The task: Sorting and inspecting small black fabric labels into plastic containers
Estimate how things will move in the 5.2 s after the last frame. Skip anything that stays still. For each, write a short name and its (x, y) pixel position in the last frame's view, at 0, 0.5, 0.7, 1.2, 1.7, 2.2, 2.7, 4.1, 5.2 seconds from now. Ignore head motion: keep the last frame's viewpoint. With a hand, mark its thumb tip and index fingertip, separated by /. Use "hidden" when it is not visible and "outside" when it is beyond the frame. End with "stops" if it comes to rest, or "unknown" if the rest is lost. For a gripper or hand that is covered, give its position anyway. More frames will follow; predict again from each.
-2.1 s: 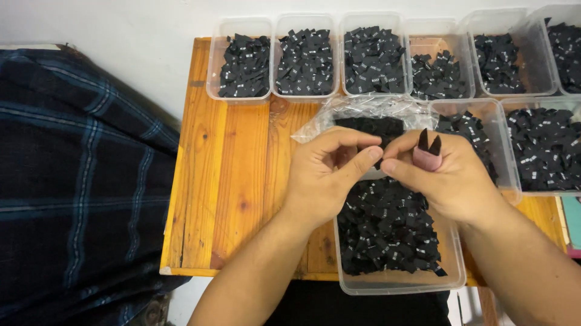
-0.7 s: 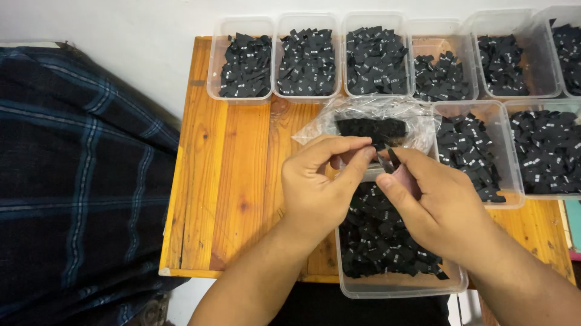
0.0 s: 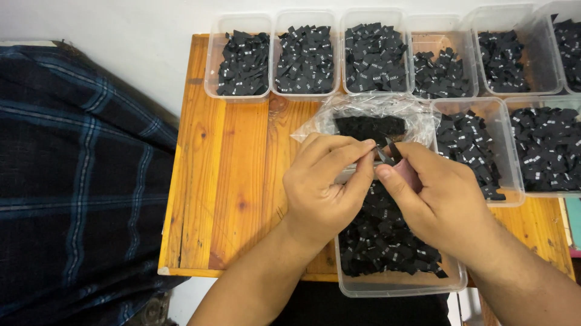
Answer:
pink-handled thread snips: (402, 166) (402, 166) (406, 163) (406, 164) (400, 163) (397, 162) (399, 160) (420, 149) (420, 66)
left hand: (369, 148)/(372, 144) (371, 148)/(375, 147) (368, 151)/(372, 147) (369, 148)/(378, 143) (375, 155)/(380, 153) (375, 157)/(381, 156) (376, 156)/(382, 152) (369, 151)/(366, 128) (365, 148)/(371, 130)
right hand: (385, 172)/(393, 160) (392, 169)/(393, 166) (398, 167)/(389, 158) (400, 170)/(387, 152) (397, 171)/(389, 155) (395, 170)/(382, 154) (400, 166)/(389, 164) (392, 157)/(389, 147) (407, 72)/(409, 81)

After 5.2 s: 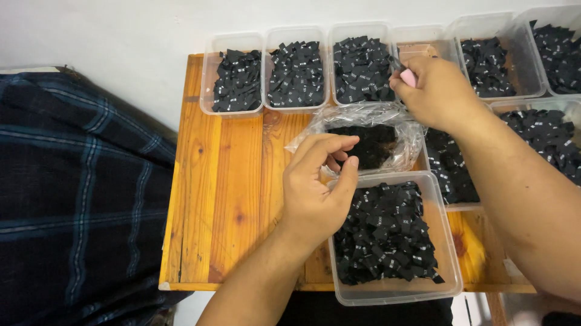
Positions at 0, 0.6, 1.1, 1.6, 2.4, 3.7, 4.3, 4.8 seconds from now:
pink-handled thread snips: (406, 76) (402, 78) (407, 111) (392, 216) (401, 212) (435, 158) (427, 167) (425, 167)
small black fabric label: hidden hidden hidden hidden hidden (391, 161) (384, 170) (382, 172)
left hand: (353, 158)/(357, 140) (350, 156)/(355, 138) (337, 152)/(341, 135) (341, 152)/(345, 138) (349, 158)/(355, 148) (371, 171)/(370, 151) (379, 172)/(380, 170) (374, 172)/(374, 171)
right hand: (394, 82)/(397, 91) (391, 88)/(395, 87) (389, 118)/(384, 109) (392, 226)/(405, 220) (380, 218)/(408, 222) (399, 161)/(400, 162) (390, 171)/(390, 170) (392, 171)/(391, 173)

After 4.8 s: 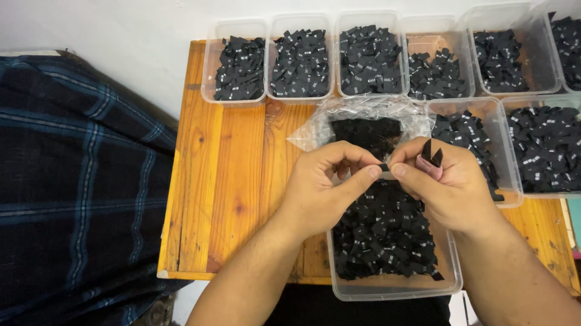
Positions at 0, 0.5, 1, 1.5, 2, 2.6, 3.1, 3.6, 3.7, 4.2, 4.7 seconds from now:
pink-handled thread snips: (429, 164) (398, 169) (427, 168) (439, 155) (432, 164) (429, 166) (433, 165) (448, 152) (457, 155) (465, 140) (461, 142)
small black fabric label: (384, 168) (365, 146) (381, 166) (387, 164) (386, 164) (383, 166) (388, 165) (356, 135) (355, 116) hidden hidden
left hand: (375, 168)/(376, 167) (361, 156)/(364, 141) (383, 172)/(388, 155) (374, 166)/(377, 161) (373, 166)/(378, 165) (366, 166)/(361, 136) (362, 160)/(359, 133) (356, 141)/(354, 132) (349, 123)/(349, 115) (354, 76)/(363, 72) (353, 82)/(363, 77)
right hand: (395, 167)/(393, 169) (400, 167)/(367, 161) (394, 167)/(391, 164) (411, 153)/(399, 155) (397, 165)/(397, 169) (398, 169)/(393, 164) (396, 166)/(398, 167) (423, 157)/(413, 136) (455, 155)/(433, 128) (470, 142)/(455, 109) (464, 138)/(450, 108)

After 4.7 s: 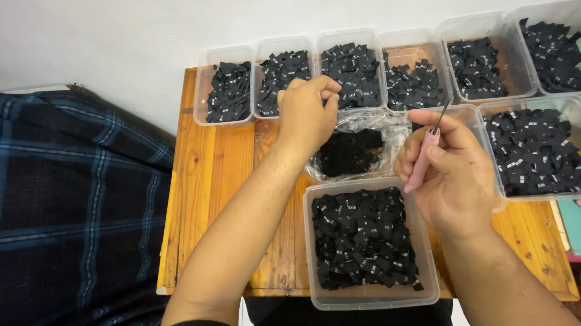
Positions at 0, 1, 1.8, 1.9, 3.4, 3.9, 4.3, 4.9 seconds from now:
pink-handled thread snips: (427, 150) (418, 149) (430, 148) (430, 148) (413, 170) (409, 173) stops
left hand: (332, 98)/(341, 93) (361, 148)/(362, 144) (365, 222)/(367, 226) (363, 221)/(366, 224) (356, 188)/(354, 180) (358, 185)/(358, 177) (355, 184)/(354, 177) (354, 183)/(352, 176)
right hand: (428, 147)/(415, 119) (414, 145)/(403, 116) (402, 146)/(398, 120) (402, 145)/(398, 120) (380, 170)/(382, 170) (376, 175)/(375, 172) (377, 173)/(377, 172) (375, 174)/(371, 167)

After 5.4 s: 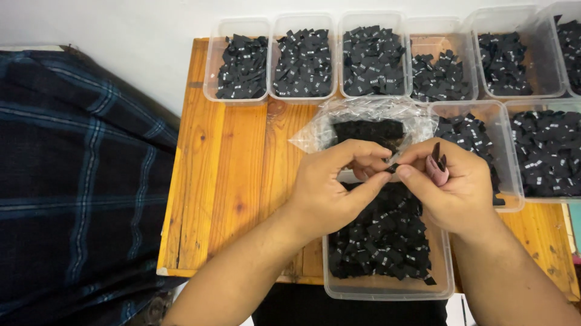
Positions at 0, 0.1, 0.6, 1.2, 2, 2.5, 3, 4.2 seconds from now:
pink-handled thread snips: (437, 168) (439, 165) (444, 160) (446, 158) (437, 163) (435, 163) stops
right hand: (403, 167)/(402, 164) (404, 164)/(403, 162) (407, 159)/(408, 159) (410, 157)/(409, 157) (405, 160)/(402, 156) (397, 164)/(398, 158) (390, 167)/(394, 165) (400, 161)/(397, 155)

